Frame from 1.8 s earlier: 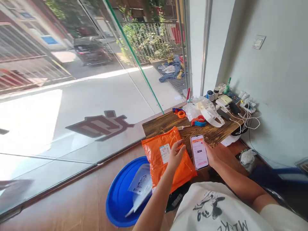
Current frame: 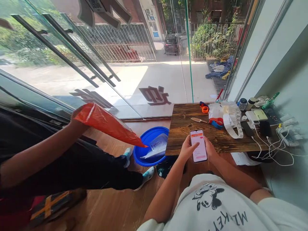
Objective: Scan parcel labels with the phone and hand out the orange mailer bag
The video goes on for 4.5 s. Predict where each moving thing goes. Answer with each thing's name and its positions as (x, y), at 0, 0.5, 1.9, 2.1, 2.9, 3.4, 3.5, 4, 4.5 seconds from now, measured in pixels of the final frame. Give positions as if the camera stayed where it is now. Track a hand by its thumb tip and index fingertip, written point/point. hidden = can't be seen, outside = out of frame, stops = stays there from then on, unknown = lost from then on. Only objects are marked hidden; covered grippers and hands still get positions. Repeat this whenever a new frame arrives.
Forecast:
left hand: (201, 143)/(196, 138) (194, 145)/(195, 141) (187, 141)/(186, 137) (171, 164)/(171, 162) (114, 216)/(115, 213) (122, 206)/(123, 205) (117, 199)/(118, 199) (124, 147)/(128, 149) (124, 145)/(126, 148)

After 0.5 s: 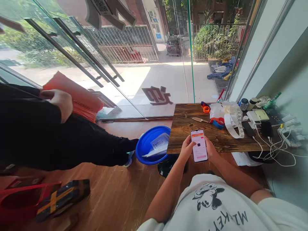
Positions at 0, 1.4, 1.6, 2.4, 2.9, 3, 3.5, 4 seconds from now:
smartphone: (199, 146) (200, 145) (201, 145) (205, 144) stops
left hand: (195, 143)/(196, 139) (188, 140)/(187, 136) (172, 162)/(172, 160) (116, 212)/(118, 210) (124, 203)/(125, 202) (120, 196)/(121, 196) (127, 145)/(131, 148) (127, 144)/(128, 147)

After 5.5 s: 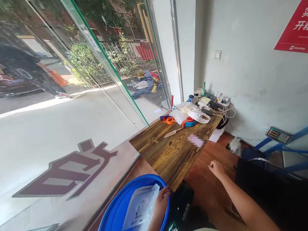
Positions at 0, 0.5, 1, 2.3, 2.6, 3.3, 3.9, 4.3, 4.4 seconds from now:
right hand: (207, 167)/(208, 166) (196, 146)/(197, 141) (202, 147)/(198, 141) unknown

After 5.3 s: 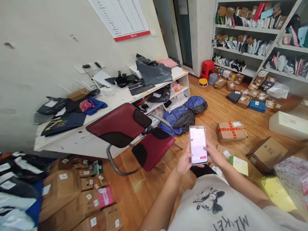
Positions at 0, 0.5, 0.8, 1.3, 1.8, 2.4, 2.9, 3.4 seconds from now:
smartphone: (198, 145) (198, 98) (199, 86) (208, 78) (246, 70) (273, 61) (284, 61) (250, 60)
left hand: (193, 155)/(192, 137) (196, 101)/(198, 98) (196, 85)/(198, 85) (206, 77)/(207, 80) (239, 69)/(243, 71) (269, 60)/(271, 63) (283, 55)/(281, 63) (250, 55)/(247, 60)
right hand: (202, 148)/(197, 145) (205, 94)/(192, 99) (203, 81)/(196, 85) (213, 71)/(207, 74) (250, 68)/(242, 68) (279, 58)/(271, 61) (288, 59)/(282, 63) (255, 59)/(250, 61)

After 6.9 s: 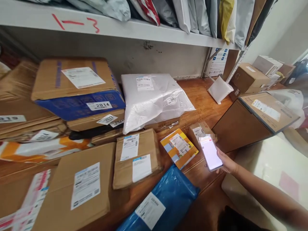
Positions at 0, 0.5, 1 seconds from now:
smartphone: (210, 152) (209, 142) (205, 154)
right hand: (216, 152)/(208, 145) (209, 146)/(207, 136) (208, 159)/(204, 143)

